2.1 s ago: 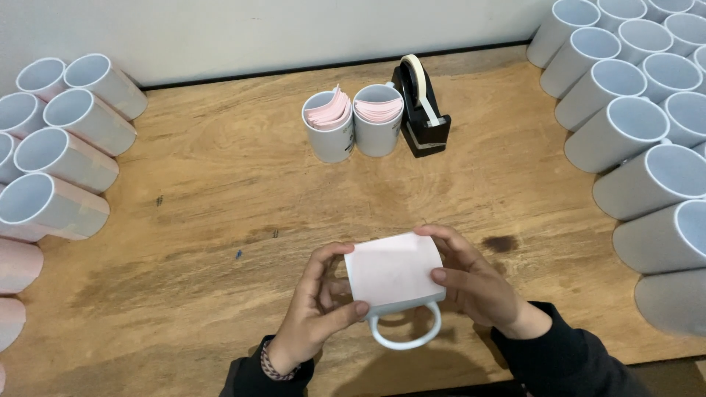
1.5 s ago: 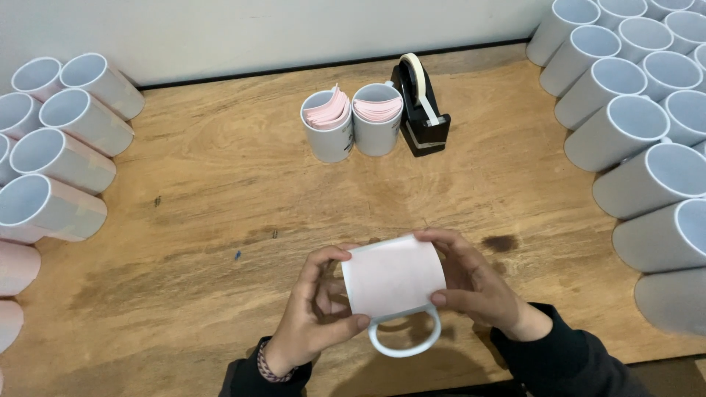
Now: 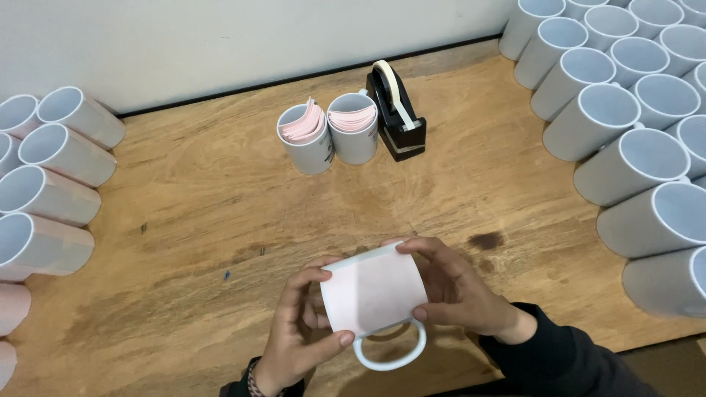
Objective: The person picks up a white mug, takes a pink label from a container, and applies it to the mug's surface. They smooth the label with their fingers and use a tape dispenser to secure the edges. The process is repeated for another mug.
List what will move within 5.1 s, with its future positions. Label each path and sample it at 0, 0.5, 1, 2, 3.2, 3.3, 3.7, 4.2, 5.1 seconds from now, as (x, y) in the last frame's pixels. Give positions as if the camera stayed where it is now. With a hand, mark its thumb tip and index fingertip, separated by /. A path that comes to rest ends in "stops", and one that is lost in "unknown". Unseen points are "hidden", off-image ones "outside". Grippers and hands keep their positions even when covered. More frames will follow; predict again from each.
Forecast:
left hand: (352, 335)/(330, 279) (355, 337)/(329, 280) (358, 337)/(330, 283) (359, 339)/(341, 283) (369, 341)/(351, 292) stops
right hand: (412, 312)/(400, 252) (413, 313)/(400, 254) (414, 315)/(401, 255) (415, 319)/(401, 257) (412, 331)/(398, 268) stops

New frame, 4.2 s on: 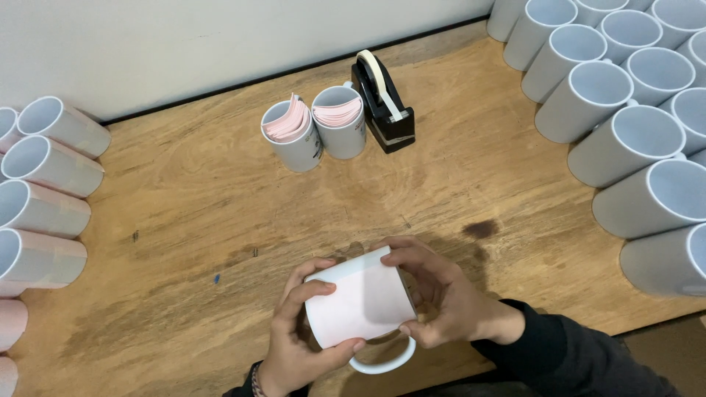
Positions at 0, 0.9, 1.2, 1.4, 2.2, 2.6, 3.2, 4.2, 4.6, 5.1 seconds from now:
white mug: (360, 299) (360, 299) (359, 300) (359, 299) (358, 306) (359, 306) (355, 305) (354, 312) (321, 297) (302, 284)
pink paper label: (360, 304) (360, 305) (359, 306) (360, 305) (360, 313) (360, 313) (357, 313) (355, 318) (308, 300) (284, 286)
left hand: (363, 339)/(334, 290) (362, 341)/(333, 291) (362, 340)/(334, 291) (362, 343)/(335, 289) (364, 351)/(334, 298) (363, 352)/(331, 297) (362, 351)/(329, 295) (360, 357)/(327, 302) (311, 345)/(275, 286) (284, 321)/(259, 270)
right hand: (402, 329)/(386, 265) (401, 327)/(383, 266) (401, 327)/(382, 266) (400, 324)/(385, 265) (404, 338)/(385, 272) (404, 338)/(385, 272) (409, 335)/(383, 271) (410, 347)/(381, 265) (419, 136)/(411, 123) (394, 109)/(397, 122)

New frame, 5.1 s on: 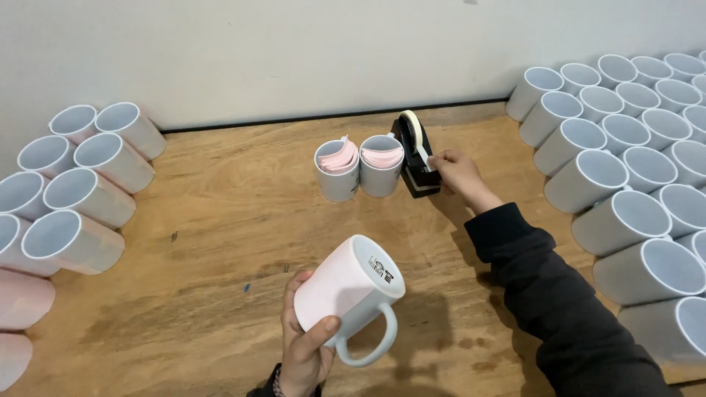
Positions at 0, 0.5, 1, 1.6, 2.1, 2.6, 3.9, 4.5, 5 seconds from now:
white mug: (349, 292) (351, 292) (352, 291) (361, 293) (363, 294) (368, 295) (379, 301) (377, 302) (385, 313)
pink paper label: (333, 291) (338, 291) (341, 292) (353, 291) (362, 290) (367, 292) (377, 298) (377, 300) (385, 310)
small piece of tape: hidden hidden (432, 177) (417, 232) (393, 321) (385, 323) (387, 331) (381, 328) hidden
left hand: (333, 322)/(309, 275) (340, 325)/(312, 277) (342, 324)/(315, 279) (355, 327)/(324, 280) (365, 323)/(337, 280) (372, 326)/(345, 281) (380, 334)/(356, 288) (379, 334)/(355, 289) (384, 343)/(363, 295)
right hand: (433, 157)/(434, 168) (437, 164)/(438, 169) (432, 175)/(432, 180) (443, 181)/(443, 192) (398, 321)/(393, 323) (390, 326)/(388, 325) (398, 343)/(397, 333) (389, 335)/(385, 324) (404, 348)/(392, 335)

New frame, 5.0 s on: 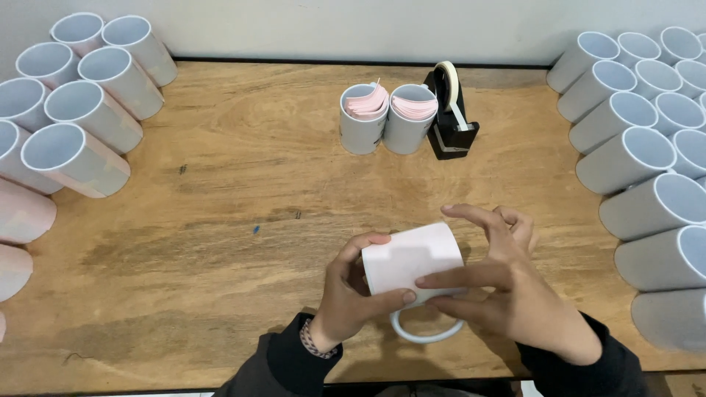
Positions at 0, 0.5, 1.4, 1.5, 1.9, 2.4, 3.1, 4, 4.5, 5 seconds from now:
white mug: (413, 266) (424, 275) (430, 279) (430, 279) (430, 277) (432, 280) (436, 285) (438, 291) stops
pink paper label: (413, 262) (425, 281) (430, 287) (431, 287) (430, 285) (433, 290) (438, 302) (441, 312) stops
left hand: (409, 296)/(390, 245) (418, 319)/(402, 255) (422, 322)/(406, 263) (422, 325)/(406, 266) (423, 323)/(404, 263) (426, 325)/(410, 269) (430, 334)/(413, 287) (427, 342)/(414, 303) (428, 342)/(419, 311) (426, 348)/(418, 313)
right hand: (430, 303)/(419, 287) (462, 312)/(444, 226) (473, 318)/(452, 231) (474, 318)/(453, 229) (481, 318)/(450, 231) (481, 308)/(450, 240) (493, 308)/(462, 251) (496, 306)/(462, 263) (493, 298)/(467, 272) (493, 296)/(459, 249)

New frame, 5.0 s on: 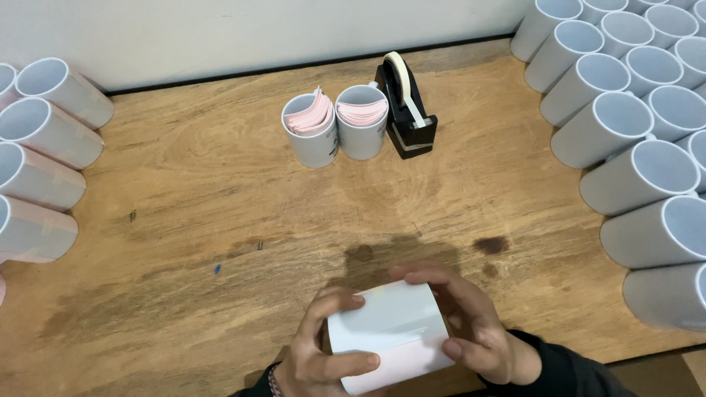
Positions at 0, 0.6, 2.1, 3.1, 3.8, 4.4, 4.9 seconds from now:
white mug: (389, 335) (389, 332) (383, 311) (377, 313) (368, 305) stops
pink paper label: (396, 365) (398, 367) (388, 336) (378, 335) (364, 320) (379, 333) (378, 332)
left hand: (389, 394)/(372, 361) (374, 370)/(375, 371) (371, 337)/(358, 272) (354, 325)/(354, 273) (338, 303)/(350, 270) (362, 336)/(347, 273) (362, 333)/(342, 274)
right hand: (443, 341)/(408, 283) (441, 340)/(405, 290) (428, 316)/(402, 266) (435, 310)/(399, 263) (412, 348)/(400, 251) (423, 317)/(411, 272) (420, 268)/(395, 254)

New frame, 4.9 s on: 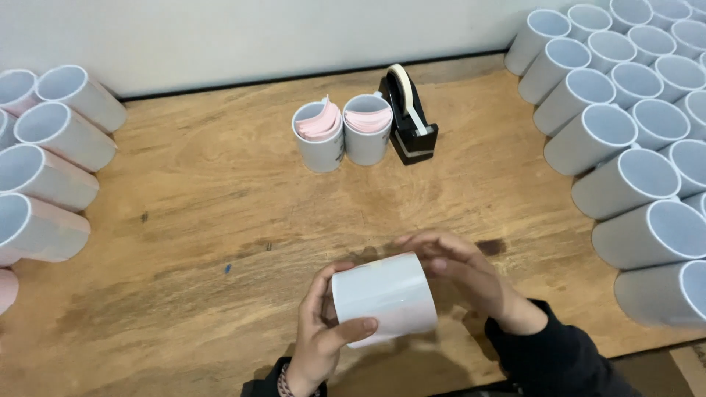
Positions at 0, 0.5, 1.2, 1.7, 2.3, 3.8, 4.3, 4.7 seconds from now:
pink paper label: (388, 322) (382, 315) (379, 314) (377, 309) (378, 311) (380, 316) stops
small piece of tape: hidden hidden hidden (424, 140) (427, 139) (384, 294) (383, 297) hidden
left hand: (374, 322)/(353, 269) (361, 314)/(347, 265) (359, 313)/(344, 265) (354, 307)/(341, 262) (356, 308)/(342, 262) (367, 311)/(343, 263) (369, 314)/(345, 266) (370, 318)/(345, 269)
right hand: (428, 262)/(404, 249) (428, 115)/(421, 125) (424, 125)/(426, 126) (423, 137)/(425, 141) (430, 138)/(432, 147) (383, 298)/(388, 303) (383, 303)/(384, 301) (386, 299)/(406, 241)

